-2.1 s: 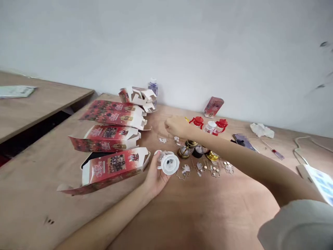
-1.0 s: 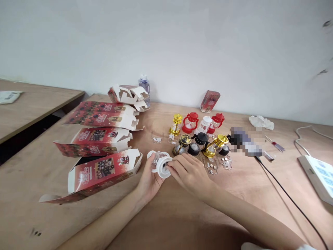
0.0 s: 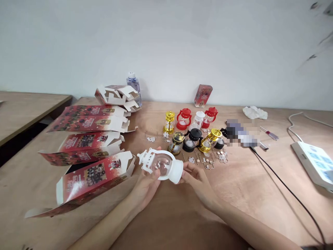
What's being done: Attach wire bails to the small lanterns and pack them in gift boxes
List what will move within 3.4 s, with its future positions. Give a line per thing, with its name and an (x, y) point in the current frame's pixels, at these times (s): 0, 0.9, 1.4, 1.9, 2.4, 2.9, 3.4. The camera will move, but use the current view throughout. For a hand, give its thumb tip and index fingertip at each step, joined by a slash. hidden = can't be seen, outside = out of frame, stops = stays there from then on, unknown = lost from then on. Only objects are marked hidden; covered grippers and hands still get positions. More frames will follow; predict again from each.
white lantern with round globe: (162, 166) (171, 168) (172, 171) (173, 170) (173, 170) (174, 172) (172, 170)
left hand: (161, 168)/(160, 152) (163, 167)/(168, 158) (164, 165)/(171, 163) stops
right hand: (179, 171)/(177, 172) (183, 183)/(181, 178) (179, 186)/(181, 182) (180, 185)/(181, 180) (183, 185)/(182, 181) (188, 184)/(184, 185) (185, 180)/(183, 181)

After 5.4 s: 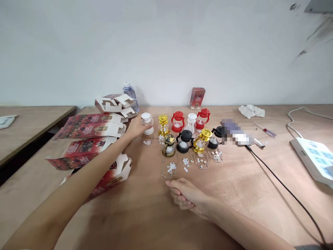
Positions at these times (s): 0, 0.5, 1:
left hand: (152, 126)/(146, 118) (157, 172)/(156, 164) (176, 207)/(175, 208)
right hand: (165, 182)/(177, 192) (142, 129)/(153, 135) (139, 144)/(139, 139)

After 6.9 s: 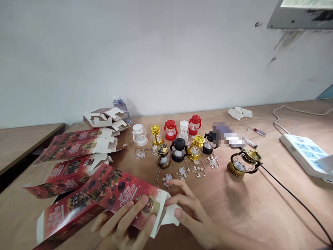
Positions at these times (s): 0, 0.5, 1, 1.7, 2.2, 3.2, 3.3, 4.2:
bronze lantern with round globe: (244, 162) (244, 162) (244, 162) (244, 162) (230, 177) (135, 185) (134, 185) hidden
red gift box: (127, 197) (136, 201) (92, 195) (58, 151) (55, 150) stops
right hand: (174, 215)/(164, 213) (183, 210)/(179, 222) (187, 197)/(184, 211) (232, 160)/(234, 144) (226, 173)/(224, 166) (154, 188)/(159, 202) (157, 181)/(161, 195) (139, 208)/(148, 213)

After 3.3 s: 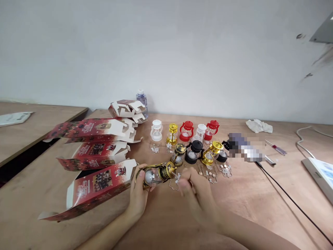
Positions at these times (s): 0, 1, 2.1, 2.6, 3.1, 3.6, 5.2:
bronze lantern with round globe: (156, 175) hidden (131, 169) (136, 170) hidden hidden (151, 186)
wire bail: (178, 176) (170, 175) (157, 167) stops
right hand: (183, 175)/(184, 189) (153, 198)/(160, 204) (158, 185)/(157, 184) (157, 187)/(156, 187) (157, 178)/(160, 185) (161, 188)/(160, 188) (167, 195)/(162, 200)

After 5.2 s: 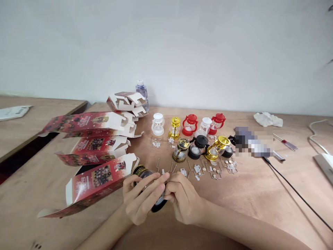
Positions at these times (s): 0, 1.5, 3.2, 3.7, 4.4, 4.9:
bronze lantern with round globe: (151, 186) (148, 179) (147, 172) (146, 164) (134, 140) (145, 139)
left hand: (160, 192)/(165, 184) (159, 185)/(160, 170) (157, 172)/(158, 166) (161, 189)/(169, 187) (155, 141)/(155, 145) (162, 146)/(162, 150)
right hand: (169, 194)/(163, 200) (158, 187)/(158, 189) (166, 184)/(165, 183) unknown

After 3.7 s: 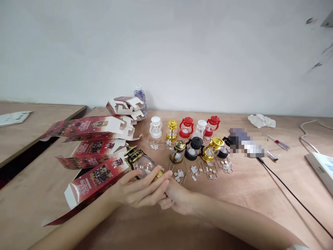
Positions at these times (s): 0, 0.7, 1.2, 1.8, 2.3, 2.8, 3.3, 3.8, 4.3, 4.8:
bronze lantern with round globe: (144, 165) (132, 143) (143, 142) (154, 143) (162, 146) (161, 150) stops
black lantern with round globe: (223, 149) (223, 149) (223, 149) (223, 149) (223, 149) (223, 149) (229, 145) (184, 214) (170, 197) (177, 195)
left hand: (159, 189)/(166, 186) (153, 143)/(153, 147) (160, 148)/(160, 152) (167, 154)/(168, 156) (170, 157)/(175, 151) (189, 204)/(196, 204) (187, 206)/(198, 211) (196, 231)/(201, 200) (181, 197)/(183, 179) (184, 200)/(183, 180)

